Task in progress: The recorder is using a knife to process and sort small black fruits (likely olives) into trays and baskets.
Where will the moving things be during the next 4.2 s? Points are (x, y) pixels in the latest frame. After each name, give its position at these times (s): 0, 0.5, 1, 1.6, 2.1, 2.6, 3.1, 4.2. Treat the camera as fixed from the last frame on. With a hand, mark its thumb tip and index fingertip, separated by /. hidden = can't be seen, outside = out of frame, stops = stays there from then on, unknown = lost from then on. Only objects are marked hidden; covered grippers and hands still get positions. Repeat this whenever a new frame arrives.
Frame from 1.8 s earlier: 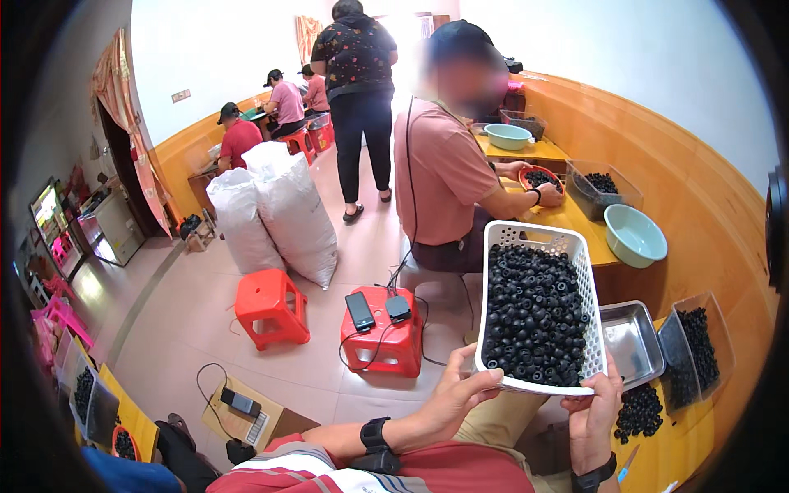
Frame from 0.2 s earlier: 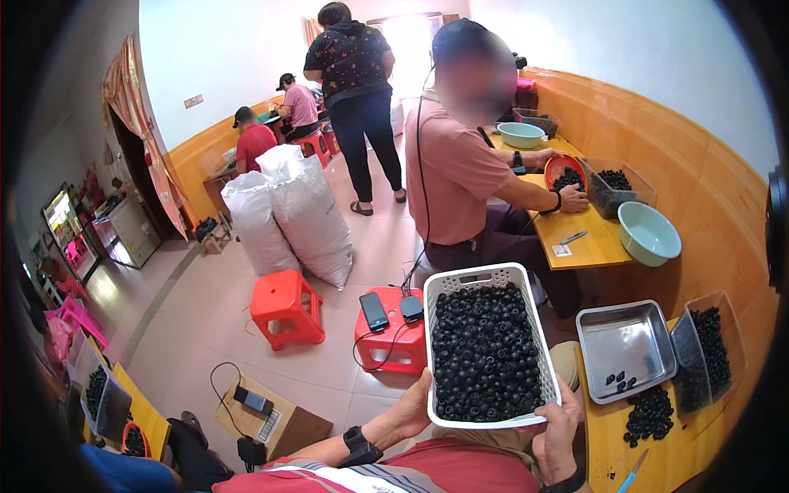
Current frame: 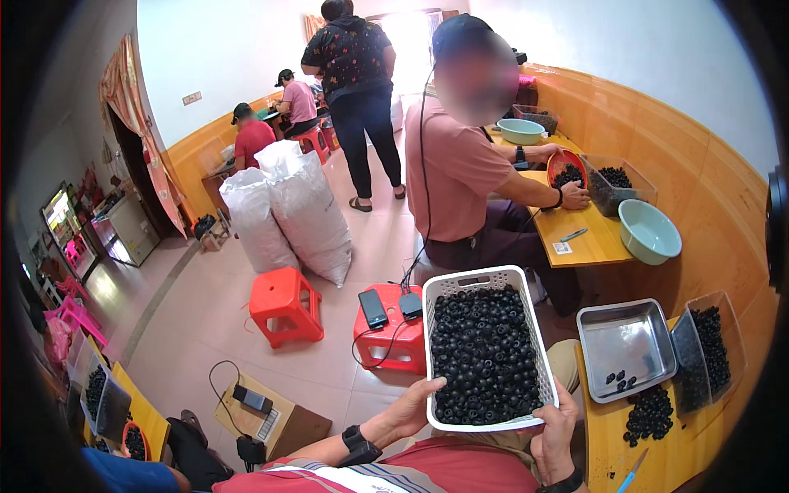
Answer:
white perforated plastic basket: (486, 349) (484, 358) (487, 362) stops
left hand: (440, 378)/(460, 377) (441, 400)/(456, 388) (443, 403)/(462, 386) (444, 406)/(463, 389) (446, 408)/(463, 393) stops
right hand: (541, 413)/(544, 373) (533, 415)/(536, 377) (533, 412)/(536, 379) (533, 412)/(539, 382) (534, 415)/(538, 387) (534, 411)/(533, 394) (532, 409)/(532, 396) (528, 418)/(533, 388)

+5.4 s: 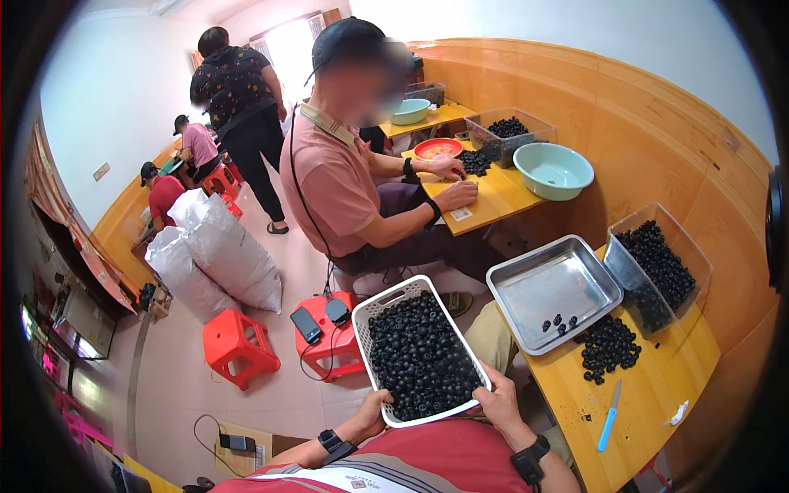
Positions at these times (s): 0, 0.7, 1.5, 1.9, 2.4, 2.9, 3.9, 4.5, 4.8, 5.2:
white perforated plastic basket: (419, 351) (411, 354) (407, 362) (406, 357) (414, 350) (423, 343) (416, 351) stops
left hand: (391, 400)/(403, 392) (385, 405)/(395, 396) (387, 417)/(394, 403) (385, 411)/(393, 403) (388, 401)/(399, 390) (395, 393)/(406, 390) (396, 402)/(407, 389) (398, 398)/(406, 384) stops

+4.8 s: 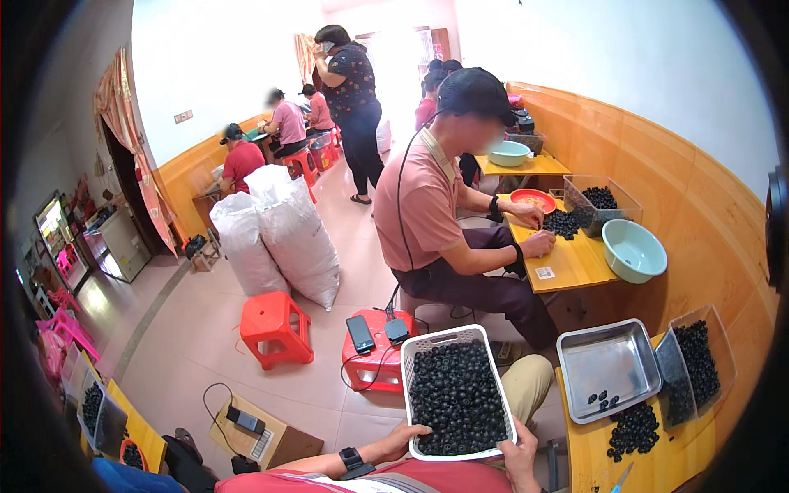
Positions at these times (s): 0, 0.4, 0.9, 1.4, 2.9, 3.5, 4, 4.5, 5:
white perforated plastic basket: (456, 393) (457, 393) (455, 393) (454, 392) (314, 385) (300, 357) (287, 334) (292, 324) (290, 323)
left hand: (430, 431)/(438, 419) (432, 427)/(438, 416) (413, 400)/(432, 404) (418, 406)/(429, 401) (306, 412)/(311, 401) (292, 383)/(297, 373) (279, 357)/(287, 347) (282, 344)/(292, 335) (278, 343)/(287, 331)
right hand: (501, 445)/(505, 415) (501, 446)/(505, 415) (501, 444)/(505, 415) (500, 439)/(502, 410) (506, 431)/(506, 418) (523, 438)/(522, 428) (527, 442)/(526, 434) (531, 446)/(531, 438) (534, 449)/(534, 441)

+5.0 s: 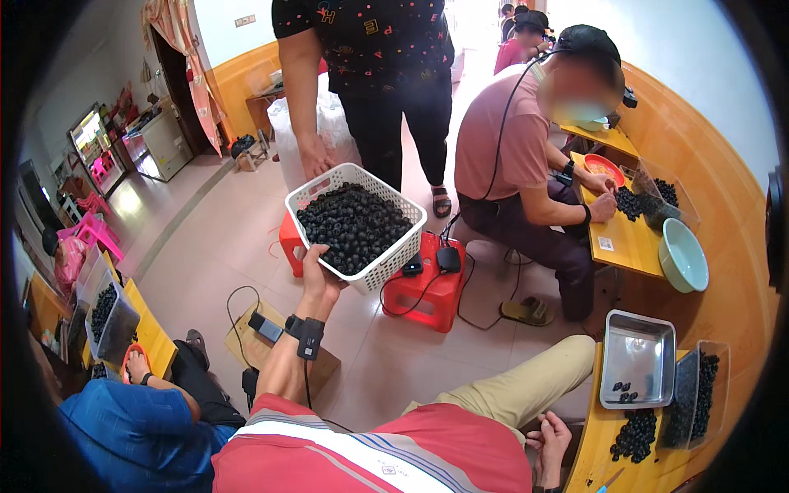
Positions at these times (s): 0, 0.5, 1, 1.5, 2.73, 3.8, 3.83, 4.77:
white perforated plastic basket: (355, 226) (358, 231) (364, 183) (505, 249) stops
left hand: (326, 248)/(337, 237) (329, 251)/(342, 243) (332, 174)/(348, 173) (366, 169)/(354, 159) (600, 438)/(610, 435) (587, 446)/(596, 443) (586, 447)/(595, 443) (601, 441)/(604, 440)
right hand: (547, 421)/(548, 414) (546, 425)/(547, 417) (545, 428)/(547, 419) (546, 433)/(548, 423) (586, 477)/(591, 478) (582, 482)/(594, 477) (581, 483)/(594, 477) (589, 477)/(592, 475)

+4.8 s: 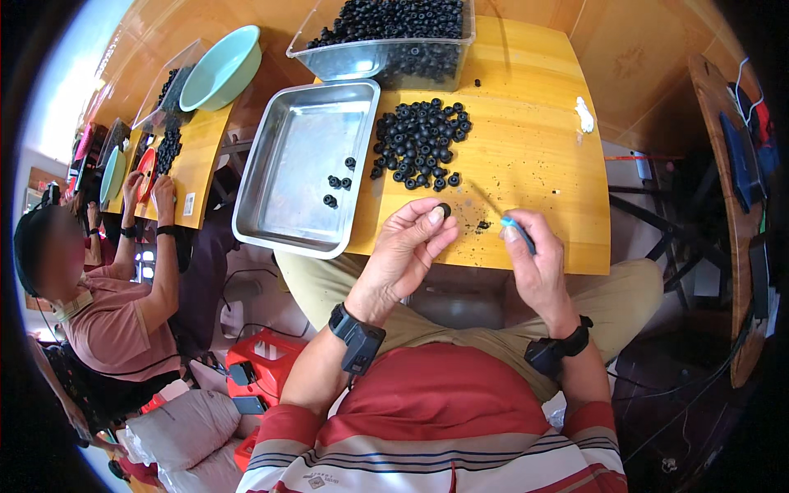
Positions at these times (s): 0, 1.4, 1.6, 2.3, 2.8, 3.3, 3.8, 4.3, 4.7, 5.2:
small knife with blue handle: (503, 218) (497, 206) (491, 212) (516, 217) (517, 217) (481, 219) (460, 226) (458, 246) (473, 229) (470, 199)
small black olive-like piece: (444, 211) (367, 217) (352, 212) (315, 200) stops
small black olive-like piece: hidden hidden hidden hidden hidden (454, 210) (442, 215) (437, 220) (432, 229) (448, 266)
left hand: (432, 215)/(436, 203) (375, 231)/(370, 216) (331, 204)/(327, 190) (438, 197)/(434, 186) (433, 210)/(442, 197) (439, 208)/(450, 200) (431, 218)/(439, 207) (425, 227)/(436, 214) (419, 232)/(429, 223) (439, 271)/(449, 254)
right hand: (510, 230)/(510, 218) (514, 220)/(513, 204) (508, 222)/(507, 206) (519, 225)/(518, 209) (519, 225)/(517, 211) (489, 223)/(484, 209) (477, 233)/(475, 219) (475, 250)/(476, 228) (487, 236)/(486, 217) (470, 204)/(463, 200)

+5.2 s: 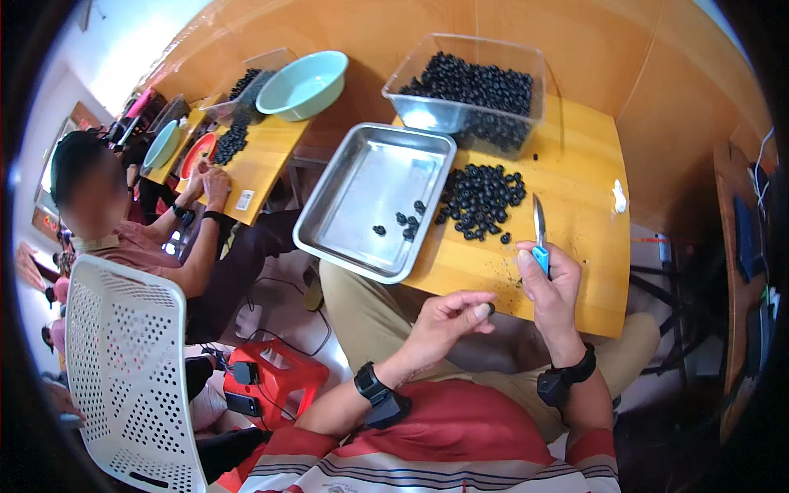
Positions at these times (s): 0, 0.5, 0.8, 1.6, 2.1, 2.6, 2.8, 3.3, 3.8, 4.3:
white perforated plastic basket: (133, 376) (133, 376) (142, 420) (264, 235) (642, 135) (611, 140) (597, 127) (588, 120) (591, 120) (608, 137)
small knife with blue handle: (540, 244) (183, 229) (167, 317) (521, 191) (657, 211) (618, 177) (600, 159) (585, 147) (585, 149) (613, 171)
small black olive-like piece: (489, 308) hidden hidden (419, 345) (442, 351) (433, 347) (431, 346) (436, 342) (433, 343) (426, 350)
left hand: (481, 311)/(491, 298) (441, 349)/(448, 339) (410, 365)/(416, 349) (408, 347)/(414, 338) (432, 351)/(439, 342) (423, 350)/(431, 341) (422, 349)/(429, 339) (426, 343)/(433, 335) (426, 343)/(432, 335) (418, 350)/(423, 342)
right hand: (522, 256)/(515, 253) (155, 287)/(198, 253) (169, 375)/(189, 344) (466, 227)/(479, 184) (645, 185)/(645, 184) (606, 155)/(601, 162) (586, 141)/(584, 153) (568, 133)/(565, 145) (571, 138)/(567, 150) (599, 156)/(595, 169)

